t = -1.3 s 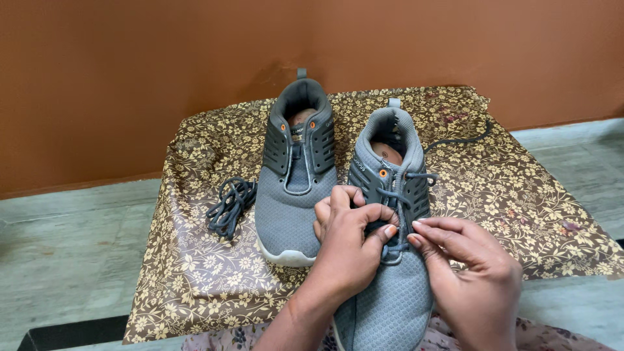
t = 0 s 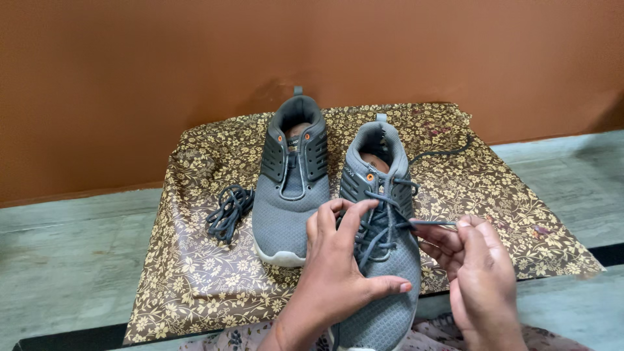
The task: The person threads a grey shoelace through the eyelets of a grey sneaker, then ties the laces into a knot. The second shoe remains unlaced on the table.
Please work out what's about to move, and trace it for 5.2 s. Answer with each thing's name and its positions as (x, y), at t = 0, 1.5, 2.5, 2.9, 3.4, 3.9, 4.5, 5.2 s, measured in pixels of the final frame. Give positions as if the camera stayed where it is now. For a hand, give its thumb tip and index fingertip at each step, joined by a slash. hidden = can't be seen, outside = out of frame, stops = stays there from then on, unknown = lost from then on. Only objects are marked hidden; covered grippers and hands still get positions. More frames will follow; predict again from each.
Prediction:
long grey shoelace: (398, 222) (385, 216) (387, 224) (400, 223) (419, 225) (396, 222) stops
left hand: (408, 287)/(372, 202) (350, 227)/(387, 222) (352, 227)/(386, 220) (355, 227)/(389, 218) (349, 227)/(389, 221) (349, 227)/(391, 221) (349, 223)/(387, 212) (343, 200)/(347, 183)
right hand: (465, 223)/(454, 224) (408, 233)/(405, 219) (410, 230)/(400, 208) (431, 217)/(428, 214) (513, 204)/(513, 199) (408, 224)/(407, 211) (423, 223)/(423, 217) (470, 221)/(484, 204)

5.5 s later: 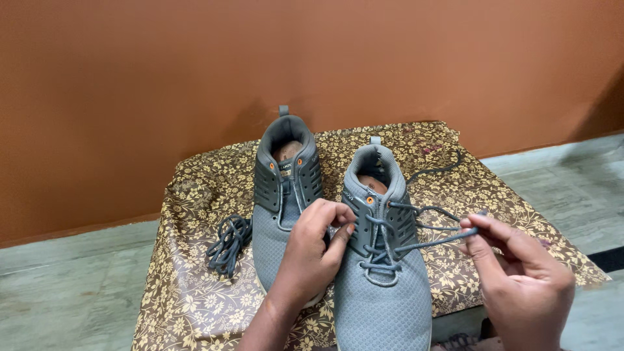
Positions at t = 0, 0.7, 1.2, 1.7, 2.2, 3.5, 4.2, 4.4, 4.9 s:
light grey sneaker: (381, 252) (380, 273) (380, 273) (380, 273) (385, 255) (377, 268) stops
long grey shoelace: (408, 246) (397, 219) (377, 233) (369, 232) (371, 239) (372, 238) (371, 244) stops
left hand: (350, 229)/(348, 217) (372, 207)/(389, 211) (300, 175)/(314, 163) (272, 195)/(287, 194) (355, 252)/(350, 241) (356, 234)/(356, 227) (360, 260)/(374, 237) (359, 257)/(374, 234) (346, 243)/(348, 232)
right hand: (472, 235)/(477, 214) (367, 271)/(363, 257) (410, 259)/(397, 246) (423, 234)/(420, 217) (359, 287)/(354, 266) (383, 246)/(400, 217) (386, 255)/(385, 235) stops

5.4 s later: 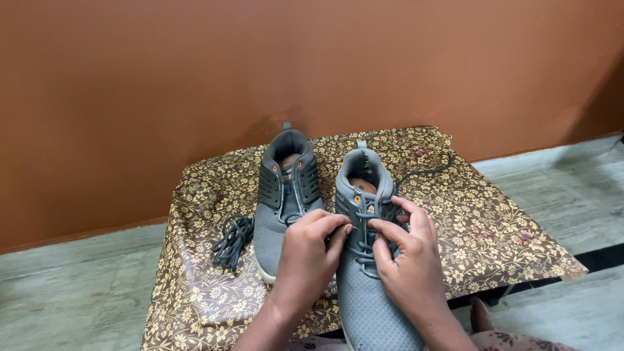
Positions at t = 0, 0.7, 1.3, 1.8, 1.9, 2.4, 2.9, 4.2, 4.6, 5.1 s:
long grey shoelace: (363, 232) (364, 231) (364, 230) (363, 229) (362, 230) (361, 229) (366, 230) (371, 255) (368, 250) (371, 250)
left hand: (349, 228)/(348, 221) (352, 229)/(352, 220) (352, 230)/(351, 226) (353, 227)/(352, 219) (354, 227)/(352, 219) (353, 226)/(351, 219) (358, 230)/(352, 223) (367, 233)/(369, 231) (365, 240)/(370, 239) (368, 242)/(372, 238)
right hand: (379, 241)/(373, 224) (378, 241)/(372, 225) (377, 241)/(372, 225) (373, 237)/(370, 223) (372, 236)/(371, 223) (368, 239)/(364, 222) (376, 237)/(374, 223) (382, 239)/(385, 228) stops

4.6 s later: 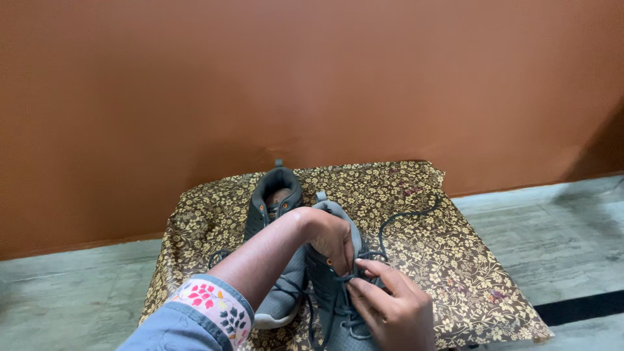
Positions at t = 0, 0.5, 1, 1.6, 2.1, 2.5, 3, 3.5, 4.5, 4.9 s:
light grey sneaker: (345, 291) (340, 289) (343, 288) (357, 291) (360, 280) (365, 284) (365, 281) (368, 284) stops
long grey shoelace: (343, 288) (344, 290) (346, 286) (343, 260) (362, 251) (375, 249) (365, 260) (382, 246) (374, 252) (377, 252)
left hand: (340, 278)/(348, 276) (341, 282)/(348, 276) (344, 260)/(343, 257) (333, 194)/(331, 197) (347, 242)/(345, 225) (351, 250)/(351, 229) (353, 245)/(351, 225) (352, 246)/(356, 228) (355, 244)/(357, 232) (356, 246)/(357, 233)
right hand: (352, 291)/(355, 280) (353, 288)/(358, 276) (356, 287)/(355, 275) (349, 251)/(350, 240) (376, 218)/(372, 223) (420, 230)/(424, 231) (381, 258)/(374, 250) (449, 216)/(448, 215) (405, 225)/(399, 221) (410, 226)/(406, 223)

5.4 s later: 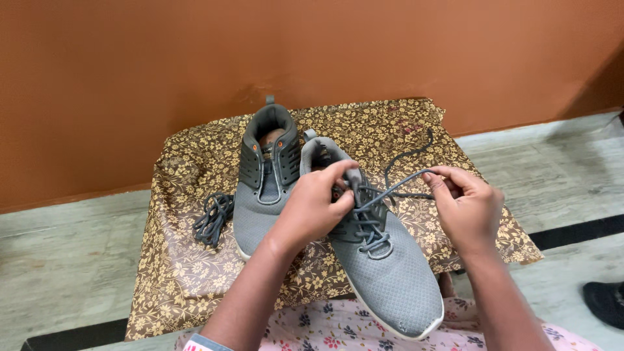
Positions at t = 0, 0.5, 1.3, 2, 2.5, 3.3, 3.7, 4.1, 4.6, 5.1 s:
long grey shoelace: (375, 202) (374, 197) (365, 199) (361, 200) (362, 209) (364, 210) (359, 214) (359, 206) (368, 211) (369, 210)
left hand: (352, 193)/(356, 162) (347, 178)/(345, 160) (373, 153)/(380, 146) (355, 167)/(357, 169) (351, 157)/(362, 152) (352, 197)/(354, 189) (341, 190)/(342, 181) (348, 192)/(348, 186) (354, 201)/(355, 195) (355, 200)/(357, 196)
right hand: (429, 175)/(433, 169) (436, 157)/(433, 141) (418, 163)/(397, 162) (374, 188)/(375, 182) (385, 201)/(379, 194) (394, 207)/(382, 203) (355, 201)/(366, 196) (357, 210)/(367, 194) (390, 199)/(385, 192) (389, 203)/(383, 197)

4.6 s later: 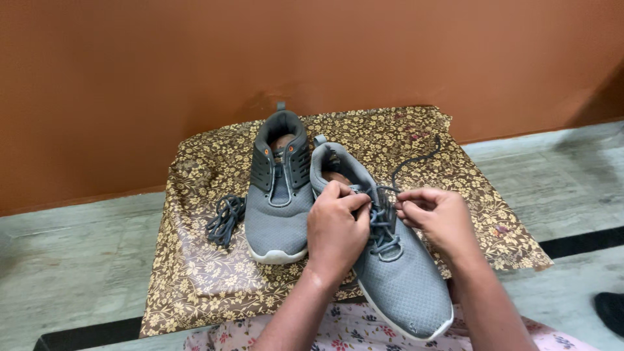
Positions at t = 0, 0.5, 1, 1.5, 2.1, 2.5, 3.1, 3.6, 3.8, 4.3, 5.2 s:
right hand: (402, 203)/(397, 196) (401, 207)/(395, 201) (392, 209)/(388, 200) (391, 210)/(387, 200) (389, 211)/(386, 201) (389, 211)/(386, 202) (390, 209)/(388, 193) (387, 210)/(384, 192) (388, 209)/(385, 193) (387, 207)/(384, 192) (381, 215)/(382, 193)

